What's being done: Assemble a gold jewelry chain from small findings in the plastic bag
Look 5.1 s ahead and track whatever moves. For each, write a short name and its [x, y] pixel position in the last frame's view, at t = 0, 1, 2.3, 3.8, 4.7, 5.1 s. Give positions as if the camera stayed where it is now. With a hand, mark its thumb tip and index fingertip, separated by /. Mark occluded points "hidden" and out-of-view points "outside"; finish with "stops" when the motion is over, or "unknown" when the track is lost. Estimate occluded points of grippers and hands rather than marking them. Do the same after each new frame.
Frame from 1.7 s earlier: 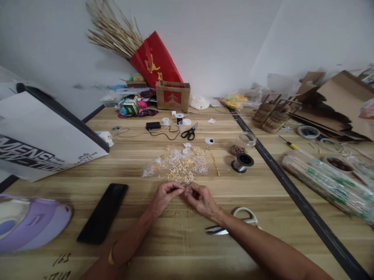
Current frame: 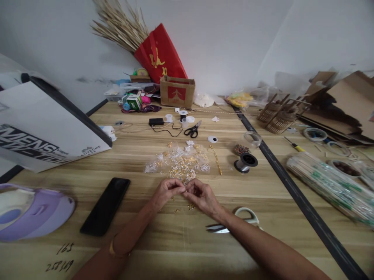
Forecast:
small gold chain section: [186, 189] [186, 187] [191, 182] stops
left hand: [186, 189]/[183, 191] [183, 184]/[181, 186] [185, 172]/[184, 175] [185, 180]/[184, 182] [186, 183]/[185, 184] [187, 183]/[186, 184]
right hand: [184, 194]/[187, 192] [188, 188]/[188, 192] [192, 183]/[192, 187] [192, 185]/[192, 188] stops

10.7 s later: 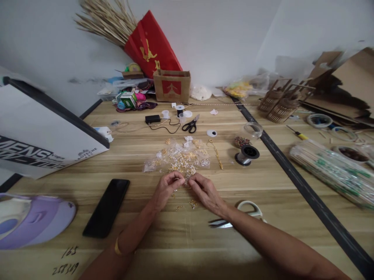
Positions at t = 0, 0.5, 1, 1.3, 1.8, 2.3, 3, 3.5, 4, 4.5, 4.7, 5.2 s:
right hand: [191, 182]/[191, 188] [189, 186]/[189, 187] [189, 187]/[189, 189] [189, 188]/[193, 194] [189, 188]/[190, 190] [185, 191]/[185, 189] [187, 187]/[188, 188] [188, 185]/[188, 188] [189, 183]/[189, 187] [189, 183]/[189, 186] [188, 185]/[187, 185] [191, 181]/[190, 184]

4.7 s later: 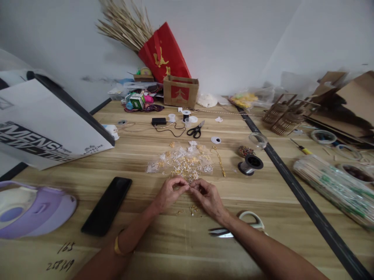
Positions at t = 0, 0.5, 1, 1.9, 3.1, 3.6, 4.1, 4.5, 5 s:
small gold chain section: [190, 187] [193, 185] [195, 184] [196, 183] [198, 181] [196, 182] stops
tiny gold finding: hidden hidden hidden hidden [183, 175] [184, 181] [184, 186] stops
left hand: [189, 186]/[188, 189] [187, 184]/[186, 186] [180, 173]/[180, 174] [183, 175]/[184, 177] [184, 175]/[184, 176] [186, 185]/[184, 181] [185, 189]/[184, 186] [185, 189]/[184, 187] [187, 190]/[186, 190]
right hand: [191, 189]/[190, 190] [195, 186]/[193, 189] [196, 184]/[195, 187] [196, 184]/[196, 187] [197, 182]/[199, 185] [196, 183]/[197, 187] [194, 187]/[194, 189] [196, 183]/[197, 186] [195, 185]/[197, 188]

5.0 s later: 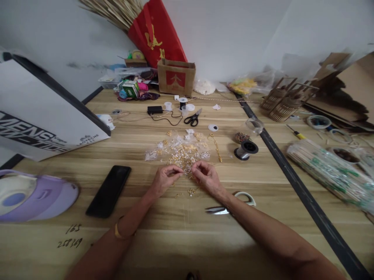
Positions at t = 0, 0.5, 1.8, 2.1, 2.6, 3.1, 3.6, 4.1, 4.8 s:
small gold chain section: [192, 169] [188, 171] [187, 172] [187, 172] [187, 172] [186, 173] stops
right hand: [192, 169]/[194, 172] [190, 172]/[191, 174] [189, 173]/[190, 176] [189, 173]/[190, 175] [189, 173]/[190, 176] [188, 175]/[188, 177] [188, 174]/[188, 178] [186, 177]/[188, 178] [186, 180]/[188, 178]

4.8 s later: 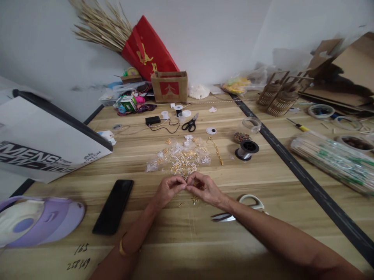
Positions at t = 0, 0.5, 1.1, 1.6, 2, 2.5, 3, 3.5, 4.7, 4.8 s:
small gold chain section: [186, 184] [186, 186] [185, 184] [185, 183] [185, 183] [187, 181] [187, 180] [187, 178] [190, 176] [190, 176]
left hand: [187, 186]/[186, 188] [187, 186]/[185, 187] [185, 184]/[184, 186] [184, 183]/[183, 184] [184, 183]/[183, 184] [180, 179]/[180, 180] [174, 170]/[174, 170] [177, 170]/[180, 172] [181, 175]/[182, 177] [181, 174]/[181, 177]
right hand: [186, 189]/[189, 186] [185, 190]/[190, 189] [186, 188]/[186, 189] [187, 186]/[187, 186] [187, 185]/[187, 185] [189, 182]/[189, 184] [189, 181]/[189, 183] [190, 181]/[189, 183] [191, 177]/[192, 180] [191, 177]/[192, 180]

